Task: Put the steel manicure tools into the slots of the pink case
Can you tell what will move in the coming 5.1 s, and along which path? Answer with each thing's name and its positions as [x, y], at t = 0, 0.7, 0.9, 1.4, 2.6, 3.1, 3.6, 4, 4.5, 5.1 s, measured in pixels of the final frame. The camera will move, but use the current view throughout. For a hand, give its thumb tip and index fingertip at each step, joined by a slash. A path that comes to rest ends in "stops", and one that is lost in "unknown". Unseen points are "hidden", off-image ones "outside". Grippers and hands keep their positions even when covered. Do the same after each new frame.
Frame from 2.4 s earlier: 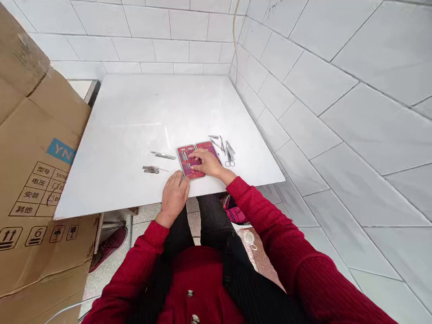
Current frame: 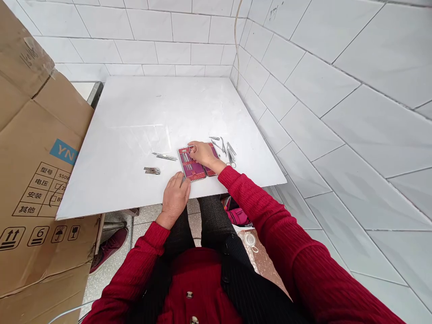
thin steel pick: [190, 151] [188, 158] stops
right hand: [192, 153]/[187, 145] [194, 153]/[187, 155] [194, 153]/[187, 152] [203, 165]/[197, 163] [203, 166]/[198, 165] [181, 165]/[180, 169] [172, 157]/[175, 160] [171, 157]/[172, 160] [168, 161]/[170, 164] [164, 165]/[165, 167]

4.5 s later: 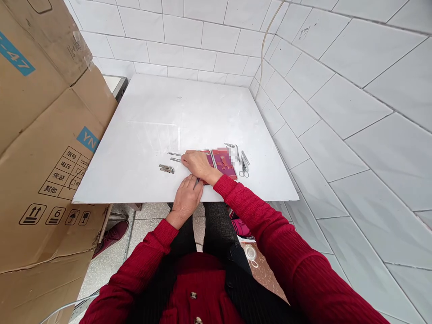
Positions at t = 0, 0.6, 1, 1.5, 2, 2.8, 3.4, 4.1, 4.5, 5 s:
flat steel manicure tool: hidden hidden hidden [180, 156] [206, 151] [204, 156] [204, 158] [204, 160] [204, 160] hidden
right hand: [184, 160]/[185, 163] [179, 164]/[179, 166] [181, 163]/[180, 165] [186, 159]/[185, 162] [208, 154]/[205, 143] [212, 149]/[204, 148] [215, 152]/[204, 151] [213, 156]/[205, 155] [211, 157]/[205, 156] [185, 156]/[183, 159]

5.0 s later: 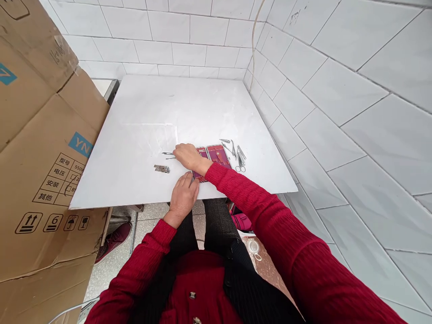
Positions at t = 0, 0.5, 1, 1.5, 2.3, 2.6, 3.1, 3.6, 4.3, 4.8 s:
slim steel manicure stick: [171, 158] [182, 154] [194, 150] [204, 149] [204, 152] [203, 151] [202, 154] [203, 159] hidden hidden

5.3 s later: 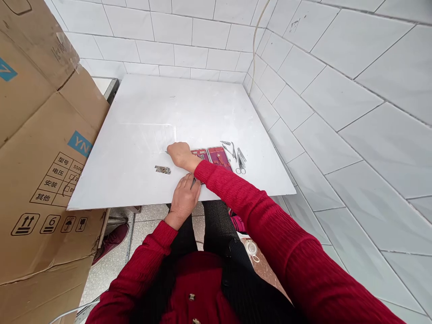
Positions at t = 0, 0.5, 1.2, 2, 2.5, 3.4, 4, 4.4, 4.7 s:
pointed steel cuticle pusher: [169, 153] [184, 151] [206, 149] [204, 151] [205, 153] [205, 157] [206, 157] [206, 158] [206, 162]

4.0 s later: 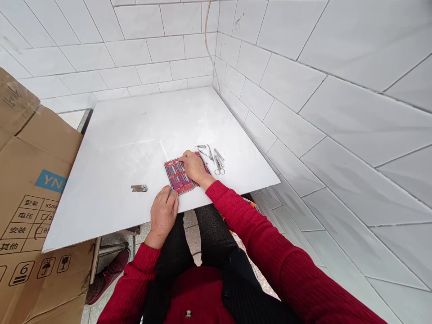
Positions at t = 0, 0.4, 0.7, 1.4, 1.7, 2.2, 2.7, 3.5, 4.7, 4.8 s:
steel nail clipper: [140, 190] [140, 190] [140, 190] [139, 193] [140, 194] [154, 187] [168, 179] [183, 192] stops
right hand: [186, 162]/[179, 164] [186, 161]/[178, 162] [175, 161]/[167, 162] [143, 191]/[144, 192] [145, 193]/[145, 191] [148, 195]/[147, 193] [175, 181]/[174, 178] [191, 190]/[187, 188] [177, 186]/[174, 188] [168, 186]/[166, 188]

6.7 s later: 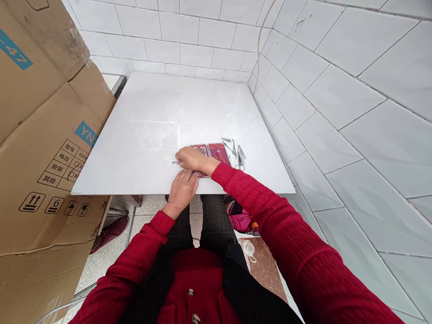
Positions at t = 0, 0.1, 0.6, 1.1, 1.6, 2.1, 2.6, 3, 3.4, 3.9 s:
slanted steel nail clipper: [176, 163] [176, 163] [175, 163] [186, 156] [204, 164] stops
right hand: [183, 162]/[181, 163] [183, 161]/[181, 163] [179, 163]/[179, 163] [192, 158]/[189, 155] [212, 168]/[209, 167] [211, 169]/[209, 167] [205, 168]/[203, 170] [204, 170]/[198, 169] [204, 169]/[198, 169] [206, 168]/[200, 166]

